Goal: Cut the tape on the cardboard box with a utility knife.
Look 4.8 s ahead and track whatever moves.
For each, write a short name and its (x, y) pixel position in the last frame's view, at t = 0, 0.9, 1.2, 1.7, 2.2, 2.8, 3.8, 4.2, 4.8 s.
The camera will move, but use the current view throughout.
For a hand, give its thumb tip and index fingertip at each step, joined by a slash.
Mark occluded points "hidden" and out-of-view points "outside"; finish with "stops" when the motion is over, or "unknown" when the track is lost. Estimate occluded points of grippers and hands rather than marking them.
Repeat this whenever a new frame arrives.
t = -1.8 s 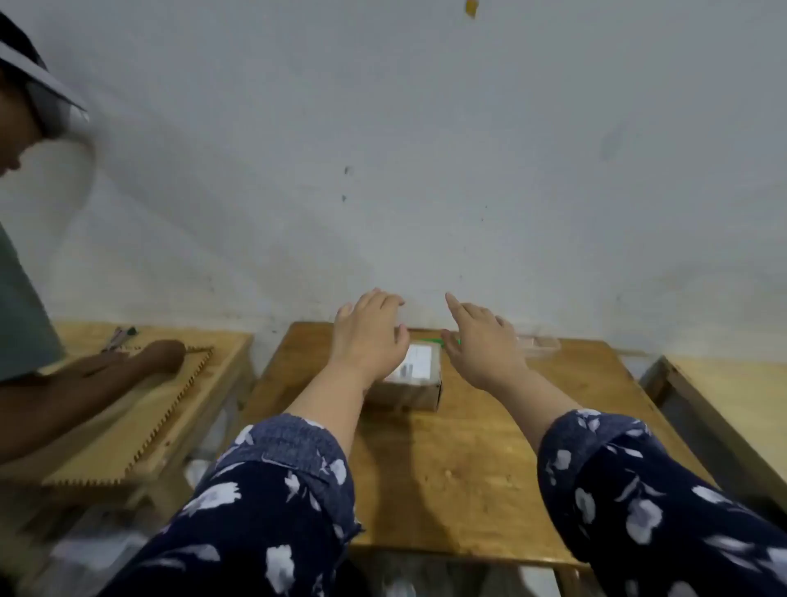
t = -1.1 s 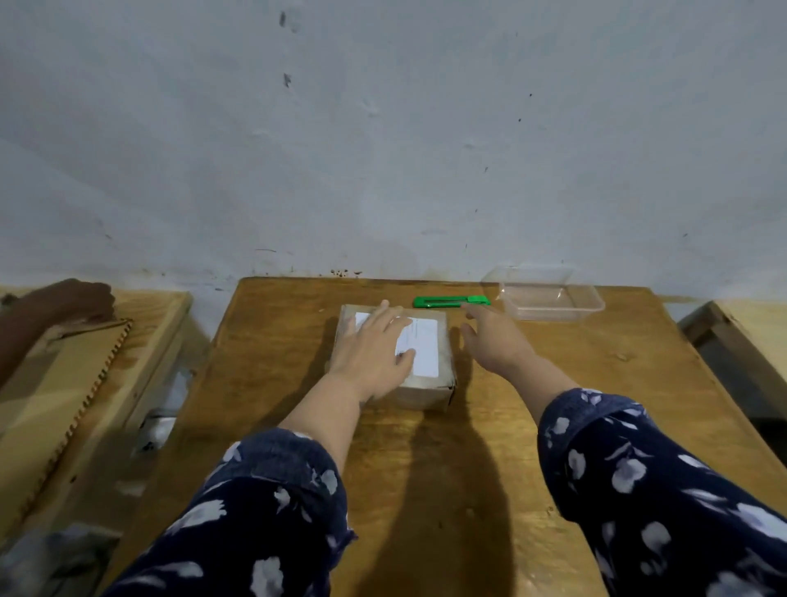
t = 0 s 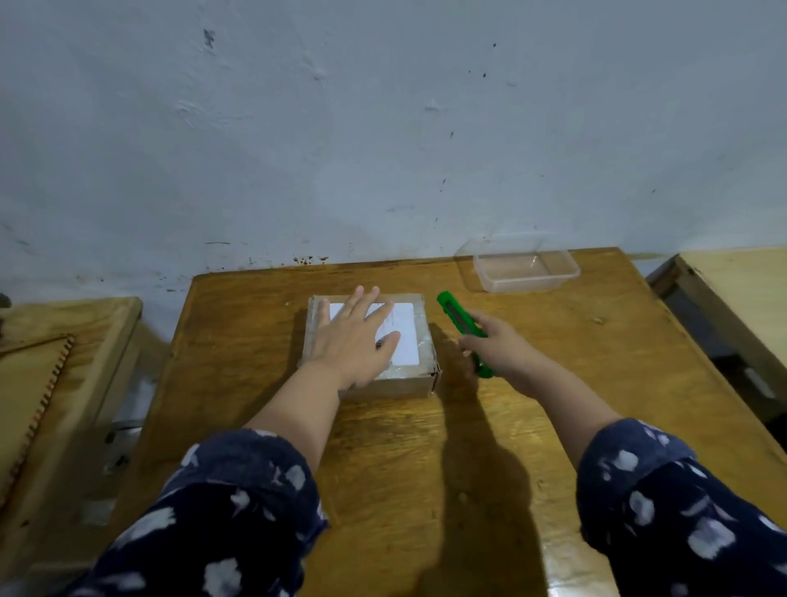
cardboard box with white label: (370, 345) (369, 344) (369, 345) (367, 344) (370, 345) (370, 344) (367, 344) (369, 342) (370, 325)
green utility knife: (465, 330) (443, 332) (441, 326) (430, 315) (433, 321) (439, 343) (476, 375) (455, 344) (445, 288)
left hand: (396, 327)/(392, 294) (410, 339)/(397, 299) (410, 338)/(397, 299) (411, 338)/(396, 299) (410, 337)/(396, 298) (409, 339)/(396, 299) (409, 339)/(397, 300) (412, 338)/(397, 298) (391, 375)/(390, 295)
right hand: (459, 344)/(461, 306) (450, 342)/(453, 305) (446, 338)/(453, 301) (431, 337)/(441, 292) (443, 338)/(438, 297) (449, 354)/(441, 319) (472, 389)/(484, 340) (425, 358)/(456, 336) (431, 289)/(442, 283)

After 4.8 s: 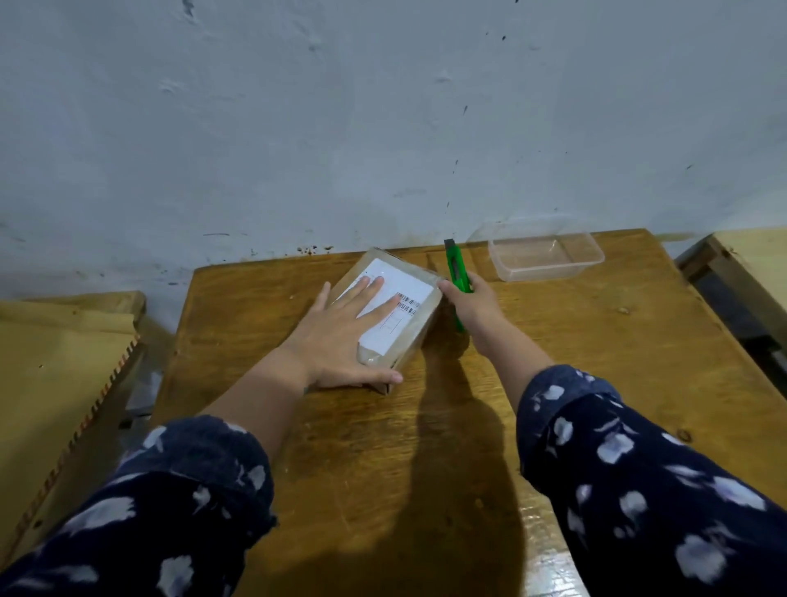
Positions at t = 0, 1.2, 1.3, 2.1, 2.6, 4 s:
green utility knife: (459, 278) (458, 314) (460, 315) (460, 312) (451, 300) (462, 324)
left hand: (402, 374)/(399, 287) (442, 350)/(393, 290) (440, 350)/(393, 291) (439, 349)/(392, 291) (437, 347)/(391, 292) (447, 378)/(392, 293)
right hand: (443, 280)/(455, 272) (464, 322)/(463, 292) (463, 325)/(463, 294) (469, 321)/(466, 292) (458, 307)/(455, 280) (468, 328)/(467, 300)

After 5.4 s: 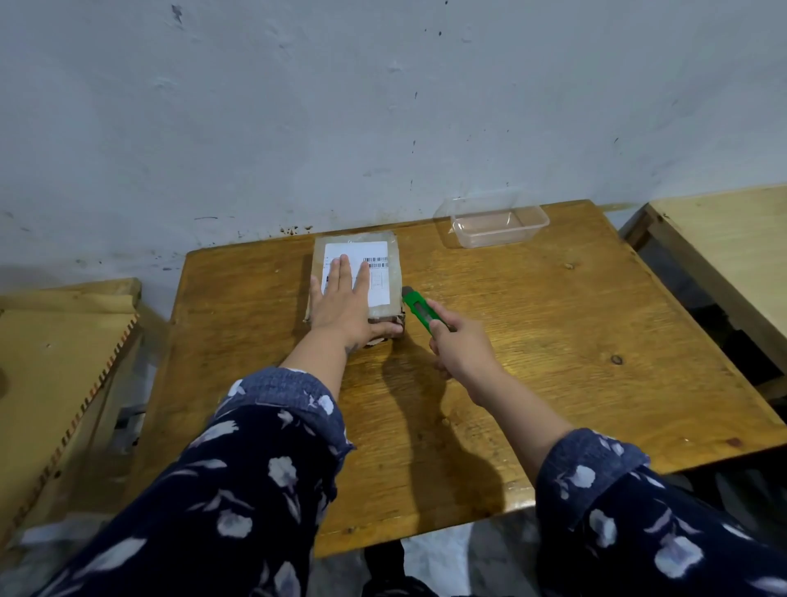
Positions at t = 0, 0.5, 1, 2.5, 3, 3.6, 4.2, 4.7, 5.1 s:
green utility knife: (425, 315) (449, 320) (400, 294) (361, 307) (383, 306) (399, 309) (428, 311) (466, 301) (449, 307)
left hand: (405, 327)/(364, 258) (406, 326)/(362, 258) (358, 329)/(329, 271) (350, 326)/(329, 270) (360, 323)/(331, 272) (379, 321)/(353, 272) (367, 307)/(353, 272) (417, 287)/(377, 248) (413, 289)/(375, 252)
right hand: (434, 318)/(426, 295) (459, 326)/(448, 299) (413, 302)/(406, 286) (385, 301)/(356, 280) (418, 295)/(380, 278) (436, 299)/(399, 278) (470, 305)/(428, 286) (473, 309)/(466, 277) (453, 307)/(448, 281)

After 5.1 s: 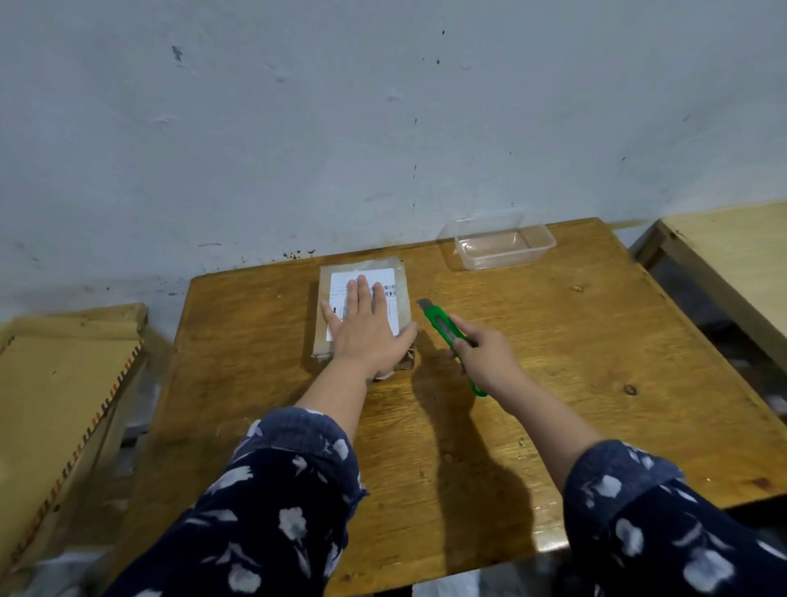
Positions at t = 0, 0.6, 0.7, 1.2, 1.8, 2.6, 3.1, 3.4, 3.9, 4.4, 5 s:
green utility knife: (451, 336) (436, 317) (435, 316) (432, 298) (433, 301) (427, 290) (425, 292) (424, 291) (439, 315) (443, 341) (480, 348)
left hand: (414, 317)/(376, 278) (405, 318)/(375, 280) (405, 317)/(375, 280) (410, 316)/(377, 280) (399, 269)/(382, 251) (402, 275)/(363, 245) (397, 286)/(332, 269) (407, 297)/(337, 268) (392, 291)/(339, 268) (392, 292)/(339, 270) (393, 297)/(342, 270)
right hand: (455, 336)/(450, 308) (439, 315)/(437, 290) (441, 314)/(438, 289) (439, 304)/(437, 279) (440, 308)/(437, 283) (436, 297)/(432, 272) (435, 301)/(431, 277) (433, 299)/(428, 275) (441, 313)/(431, 291) (448, 339)/(433, 320) (485, 341)/(474, 319)

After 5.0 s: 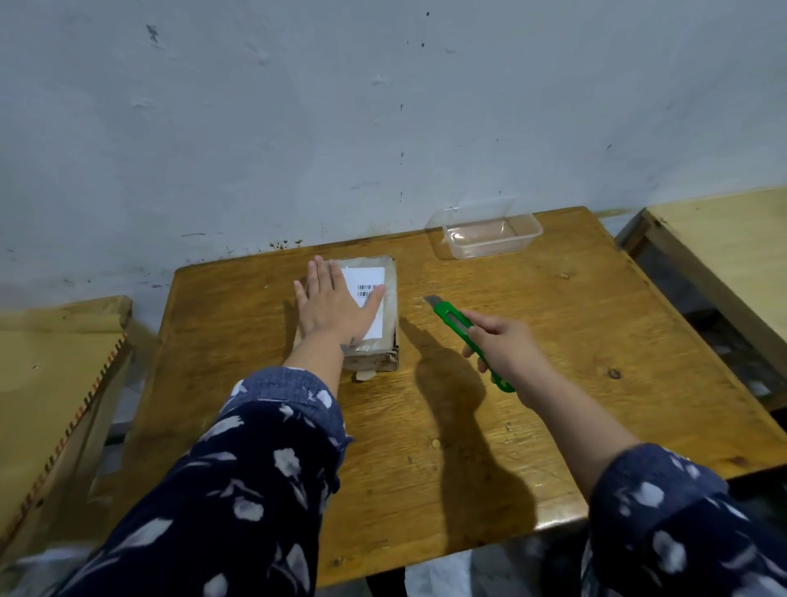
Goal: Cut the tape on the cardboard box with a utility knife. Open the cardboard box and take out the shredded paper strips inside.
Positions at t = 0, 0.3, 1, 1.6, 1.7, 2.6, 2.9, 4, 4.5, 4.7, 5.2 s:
cardboard box with white label: (349, 315) (335, 315) (313, 303) (315, 310) (323, 311) (355, 361) (360, 373) (353, 339) stops
green utility knife: (467, 335) (444, 314) (379, 254) (378, 253) (378, 253) (378, 253) (378, 253) hidden hidden hidden hidden
left hand: (381, 286)/(329, 259) (365, 288)/(321, 254) (345, 284)/(322, 240) (351, 291)/(328, 243) (356, 298)/(328, 248) (333, 384)/(289, 341) (330, 337)/(269, 302) (305, 206)/(303, 190) (352, 353)/(323, 295) (364, 372)/(337, 296) (356, 355)/(317, 284)
right hand: (472, 328)/(461, 306) (449, 315)/(454, 283) (387, 252)/(387, 238) (366, 264)/(363, 261) (380, 272)/(377, 266) (398, 381)/(416, 331) (397, 326)/(418, 288) (380, 221)/(375, 182) (363, 370)/(357, 300) (371, 377)/(361, 296) (368, 369)/(352, 293)

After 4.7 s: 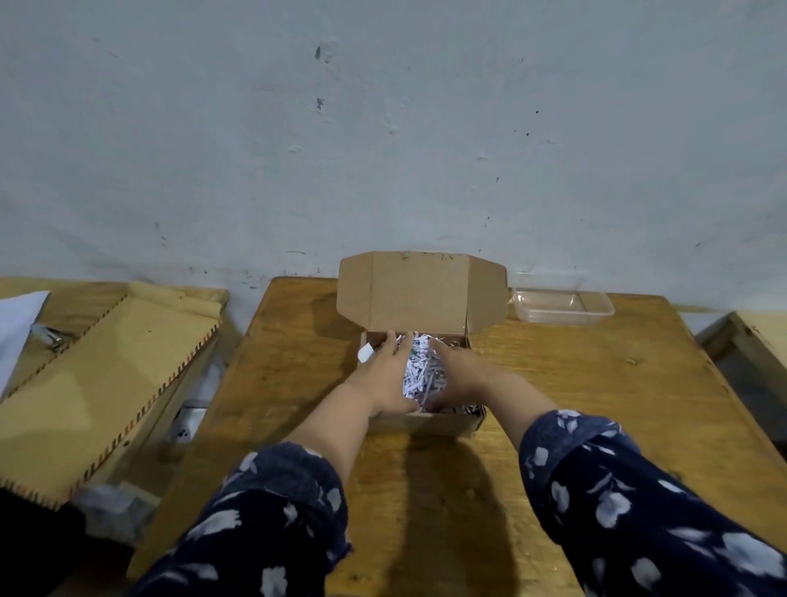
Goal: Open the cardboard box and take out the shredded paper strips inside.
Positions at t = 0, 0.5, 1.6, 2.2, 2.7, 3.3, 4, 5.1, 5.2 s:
bunch of shredded white paper strips: (422, 372) (415, 370) (418, 378) (412, 335) (515, 305) (562, 396) (571, 406) (557, 406) (555, 407)
left hand: (420, 404)/(410, 328) (417, 386)/(395, 315) (401, 404)/(407, 335) (392, 356)/(401, 287) (499, 334)/(507, 261) (549, 414)/(568, 344) (564, 397)/(581, 374) (531, 405)/(541, 364) (530, 413)/(540, 372)
right hand: (426, 410)/(430, 334) (425, 402)/(424, 329) (432, 402)/(424, 336) (416, 351)/(412, 294) (525, 325)/(529, 270) (578, 424)/(599, 360) (608, 402)/(597, 398) (562, 394)/(550, 382) (559, 401)/(552, 400)

